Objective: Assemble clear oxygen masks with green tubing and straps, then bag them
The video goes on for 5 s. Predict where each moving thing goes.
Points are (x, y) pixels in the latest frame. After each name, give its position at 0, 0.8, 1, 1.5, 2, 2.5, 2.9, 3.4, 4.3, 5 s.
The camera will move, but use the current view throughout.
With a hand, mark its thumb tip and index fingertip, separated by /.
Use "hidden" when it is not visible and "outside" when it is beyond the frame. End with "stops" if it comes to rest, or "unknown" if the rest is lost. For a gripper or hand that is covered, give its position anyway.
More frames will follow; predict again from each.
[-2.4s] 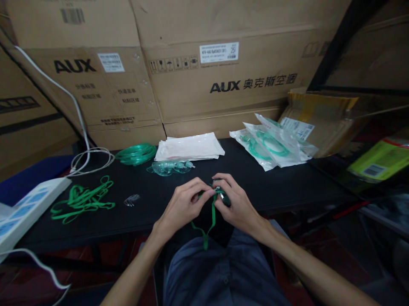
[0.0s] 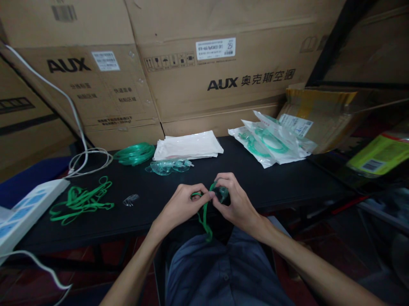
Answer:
green elastic strap: (205, 218) (170, 203) (98, 184) (96, 194) hidden hidden hidden hidden hidden hidden
clear oxygen mask: (222, 193) (230, 181) (230, 183) (228, 183) (223, 182) (217, 179) (213, 182) (217, 177) (214, 179) (216, 185)
left hand: (213, 194)/(209, 203) (164, 170)/(161, 185) (77, 152)/(82, 160) (93, 181)/(86, 186) (154, 165)/(155, 159) (213, 178)/(217, 176) (210, 180)/(213, 179) (216, 189)/(213, 188) (208, 181)/(214, 179) (213, 187)/(216, 180)
right hand: (216, 194)/(214, 187) (220, 182)/(227, 173) (219, 184)/(225, 175) (219, 185)/(223, 175) (222, 186)/(220, 165) (219, 185)/(215, 165) (214, 192)/(209, 175) (216, 185)/(211, 174) (216, 186)/(211, 172) (215, 186)/(211, 177)

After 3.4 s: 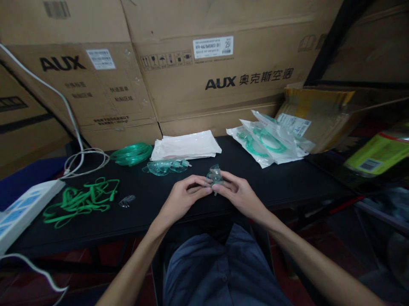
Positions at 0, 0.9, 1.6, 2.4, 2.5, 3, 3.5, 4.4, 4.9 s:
clear oxygen mask: (214, 178) (211, 180) (213, 185) (218, 185) (218, 186) (218, 188) (219, 186) stops
small metal nose clip: hidden (206, 180) (208, 183) (212, 183) stops
left hand: (213, 190)/(211, 189) (205, 182)/(211, 180) (210, 187)/(213, 180) (213, 189)/(213, 191) (213, 190)/(214, 192) (213, 188)/(215, 192) stops
right hand: (213, 186)/(208, 174) (213, 186)/(208, 172) (212, 187)/(208, 178) (215, 185)/(209, 176) (216, 185)/(209, 176) (215, 187)/(208, 182) (216, 187)/(208, 184) (217, 188)/(213, 186) (218, 187)/(213, 186)

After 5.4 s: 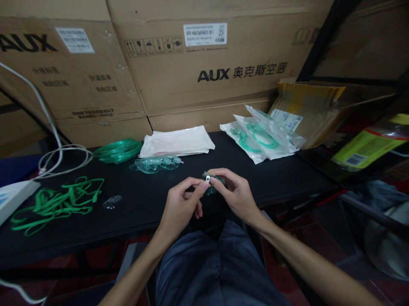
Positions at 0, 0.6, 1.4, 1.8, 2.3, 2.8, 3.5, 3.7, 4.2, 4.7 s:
clear oxygen mask: (214, 183) (211, 184) (215, 187) (214, 186) (215, 188) (215, 187) (212, 193) (212, 193) (210, 213) (213, 206)
small metal nose clip: (208, 178) (206, 182) (205, 184) (205, 183) (206, 185) (203, 180) (201, 192) (201, 193) (197, 189) (180, 179)
left hand: (209, 184)/(208, 189) (205, 185)/(205, 187) (202, 187)/(203, 188) (202, 185)/(203, 186) (202, 186)/(205, 189) (201, 184)/(201, 182) (202, 200)/(206, 185) (202, 200)/(207, 187) (198, 197)/(202, 183) (176, 180)/(185, 170)
right hand: (210, 180)/(206, 177) (207, 187)/(207, 173) (207, 193)/(205, 184) (208, 187)/(206, 185) (207, 188)/(205, 188) (208, 186)/(206, 182) (209, 181)/(199, 180) (208, 180)/(199, 179) (207, 200)/(206, 184) (192, 186)/(193, 187)

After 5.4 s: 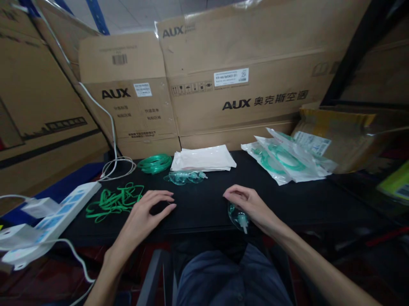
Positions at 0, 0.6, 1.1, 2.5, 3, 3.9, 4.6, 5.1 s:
clear oxygen mask: (238, 217) (238, 216) (232, 210) (196, 173) (197, 175) hidden hidden hidden
small metal nose clip: (176, 199) (154, 204) hidden hidden hidden hidden hidden hidden
white and clear packaging bag: (301, 153) (301, 153) (301, 153) (301, 153) (301, 153) (304, 130) (209, 134) (208, 135)
left hand: (174, 206)/(174, 201) (156, 212)/(156, 194) (230, 222)/(228, 200) (191, 173)/(196, 170) (190, 174)/(194, 170) (214, 167)/(216, 163) (218, 142)/(217, 140) (205, 145)/(203, 144)
right hand: (225, 194)/(224, 197) (225, 194)/(225, 197) (218, 188)/(217, 191) (204, 171)/(198, 168) (204, 176)/(197, 167) (302, 111)/(297, 116) (225, 151)/(219, 149) (235, 147)/(236, 151)

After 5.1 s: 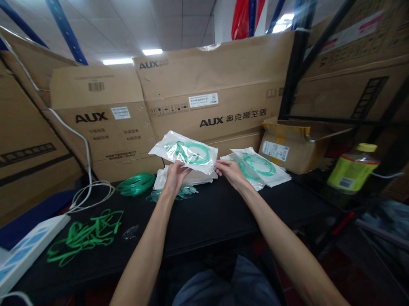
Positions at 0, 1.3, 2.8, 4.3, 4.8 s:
white and clear packaging bag: (185, 153) (178, 150) (187, 171) stops
coiled green tubing: (194, 153) (236, 142) (243, 138) (225, 206) (223, 208)
clear oxygen mask with green strap: (174, 150) (212, 148) (217, 138) (191, 208) (191, 209)
left hand: (184, 163)/(182, 161) (166, 162)/(166, 165) (199, 173)/(192, 166) (198, 209)/(194, 202) (199, 210)/(196, 202)
right hand: (212, 162)/(214, 165) (244, 147)/(242, 150) (252, 146)/(249, 151) (241, 203)/(240, 196) (215, 195)/(211, 182)

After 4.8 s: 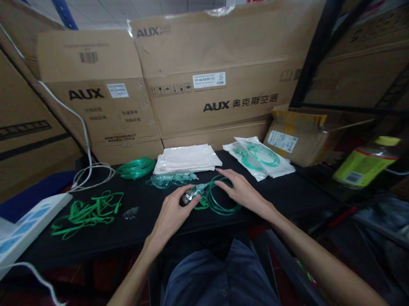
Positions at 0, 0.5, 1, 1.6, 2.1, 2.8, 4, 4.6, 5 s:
coiled green tubing: (224, 196) (225, 201) (226, 201) (224, 203) (223, 203) (221, 206) (224, 201) stops
clear oxygen mask with green strap: (191, 195) (193, 196) (193, 192) (194, 191) (195, 192) (191, 198) (190, 197) (183, 195) (183, 195)
left hand: (199, 195)/(197, 188) (199, 197)/(198, 189) (204, 190)/(203, 186) (203, 188)/(204, 189) (204, 191)/(204, 189) (199, 194)/(198, 195) (196, 191)/(195, 185) (212, 186)/(215, 187) (214, 185)/(215, 186)
right hand: (216, 182)/(213, 170) (208, 189)/(204, 190) (206, 188)/(204, 188) (206, 188)/(206, 192) (208, 186)/(210, 194) (204, 190)/(206, 198) (219, 171)/(212, 171) (222, 179)/(215, 181) (229, 182)/(224, 185)

